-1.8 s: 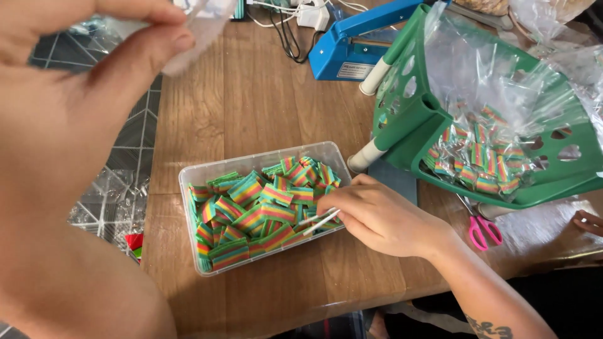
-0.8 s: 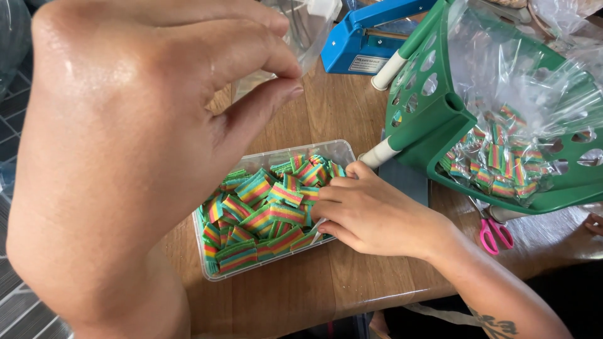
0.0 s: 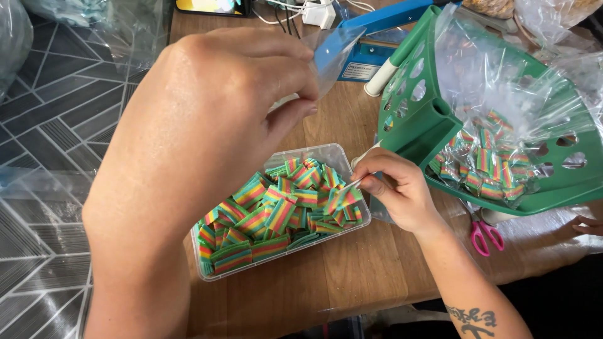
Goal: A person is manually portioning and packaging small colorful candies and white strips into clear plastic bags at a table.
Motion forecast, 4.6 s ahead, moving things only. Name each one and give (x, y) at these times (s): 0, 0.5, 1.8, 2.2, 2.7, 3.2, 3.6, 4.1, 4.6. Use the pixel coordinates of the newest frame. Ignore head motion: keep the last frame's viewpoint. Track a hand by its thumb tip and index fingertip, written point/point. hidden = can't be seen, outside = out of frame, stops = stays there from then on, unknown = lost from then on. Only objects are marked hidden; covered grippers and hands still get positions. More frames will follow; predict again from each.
white plastic tweezers: (351, 186) (310, 197) (295, 201) (275, 197) (404, 86) (414, 122) (299, 217) (271, 224) (275, 232)
small clear plastic bag: (332, 58) (324, 55) (317, 60) (316, 59) (330, 102) (313, 77) (199, 87) (169, 107) (175, 108)
rainbow striped candy piece: hidden (280, 197) (271, 201) (263, 200) (356, 87) (265, 106) (182, 123) (168, 140) (175, 142)
left hand: (291, 90)/(279, 113) (287, 91)/(268, 113) (297, 93)/(281, 110) (298, 92)/(280, 106) (311, 130)/(297, 145) (306, 93)/(288, 100) (209, 69)/(195, 63) (173, 85)/(165, 79) (181, 85)/(174, 85)
right hand: (362, 179)/(353, 181) (308, 194)/(309, 199) (312, 200)/(304, 200) (289, 190)/(292, 193) (419, 82)/(412, 80) (418, 128)/(421, 113) (308, 214)/(301, 209) (268, 215)/(278, 211) (275, 216)/(286, 220)

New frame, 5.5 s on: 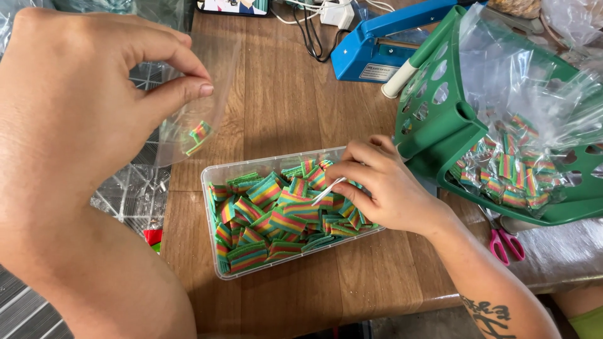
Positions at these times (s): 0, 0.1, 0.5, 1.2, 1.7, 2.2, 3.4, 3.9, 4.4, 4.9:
white plastic tweezers: (327, 191) (327, 191) (319, 203) (311, 199) (308, 210) (288, 233) (447, 113) (406, 241) (414, 253) (487, 269)
small clear plastic bag: (200, 104) (200, 104) (199, 105) (202, 107) (201, 107) (206, 109) (297, 79) hidden hidden hidden
rainbow striped candy piece: (199, 137) (197, 136) (198, 138) (200, 140) (201, 140) (206, 142) (306, 106) hidden hidden hidden
rainbow striped candy piece: (287, 222) (287, 222) (287, 222) (287, 222) (287, 222) (274, 231) (299, 116) hidden hidden hidden
left hand: (200, 76)/(194, 80) (200, 78)/(194, 81) (205, 79)/(196, 81) (205, 82)/(198, 84) (207, 83)/(200, 84) (214, 87)/(210, 90) (296, 73)/(306, 68) unknown
right hand: (333, 183)/(325, 182) (332, 186)/(327, 185) (323, 202)/(320, 196) (312, 190)/(316, 195) (308, 196)/(313, 203) (290, 220)/(297, 220) (468, 129)/(454, 108) (415, 253)/(414, 249) (426, 257)/(414, 250) (471, 272)/(474, 263)

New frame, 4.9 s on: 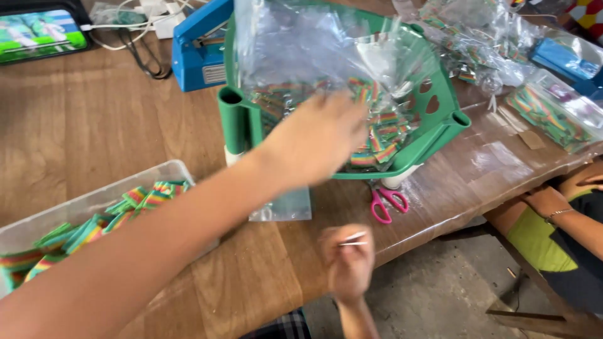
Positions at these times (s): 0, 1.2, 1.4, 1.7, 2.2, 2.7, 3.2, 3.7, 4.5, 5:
white plastic tweezers: (352, 240) (306, 228) (313, 221) (312, 222) (324, 178) (259, 183) (87, 247) (76, 247) (62, 271) (73, 243)
small clear plastic bag: (285, 204) (287, 199) (281, 204) (270, 209) (227, 203) outside outside outside outside outside
left hand: (343, 151)/(354, 137) (285, 212)/(279, 206) (284, 206)/(279, 194) (276, 211)/(262, 203) (215, 198)/(210, 202) outside outside outside outside outside
right hand: (339, 248)/(339, 239) (303, 209)/(296, 203) (310, 194)/(303, 194) (314, 189)/(311, 188) (285, 209)/(301, 173) (261, 197)/(265, 186) (101, 237)/(104, 238) (83, 237)/(105, 231) (66, 261)/(82, 256) (77, 230)/(84, 233)

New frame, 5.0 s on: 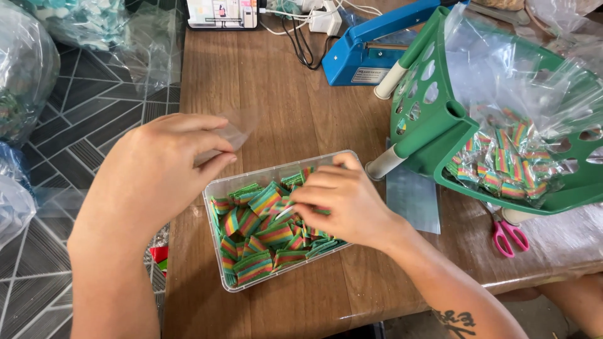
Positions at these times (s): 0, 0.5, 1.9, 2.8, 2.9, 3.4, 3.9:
white plastic tweezers: (285, 211) (351, 181) (326, 188) (239, 199) (239, 199) hidden hidden
small clear plastic bag: (231, 134) (282, 157) (264, 134) (247, 127) stops
rainbow striped candy piece: (280, 213) (345, 180) (256, 132) hidden hidden hidden hidden
left hand: (223, 154)/(220, 159) (273, 186)/(258, 192) (260, 157)/(256, 161) (242, 152)/(236, 157) (242, 152)/(235, 159) stops
right hand: (291, 200)/(294, 205) (363, 178)/(345, 172) (339, 185)/(327, 177) (265, 180)/(246, 183) (264, 180)/(244, 186) (260, 179)/(245, 186) (255, 186)/(232, 178)

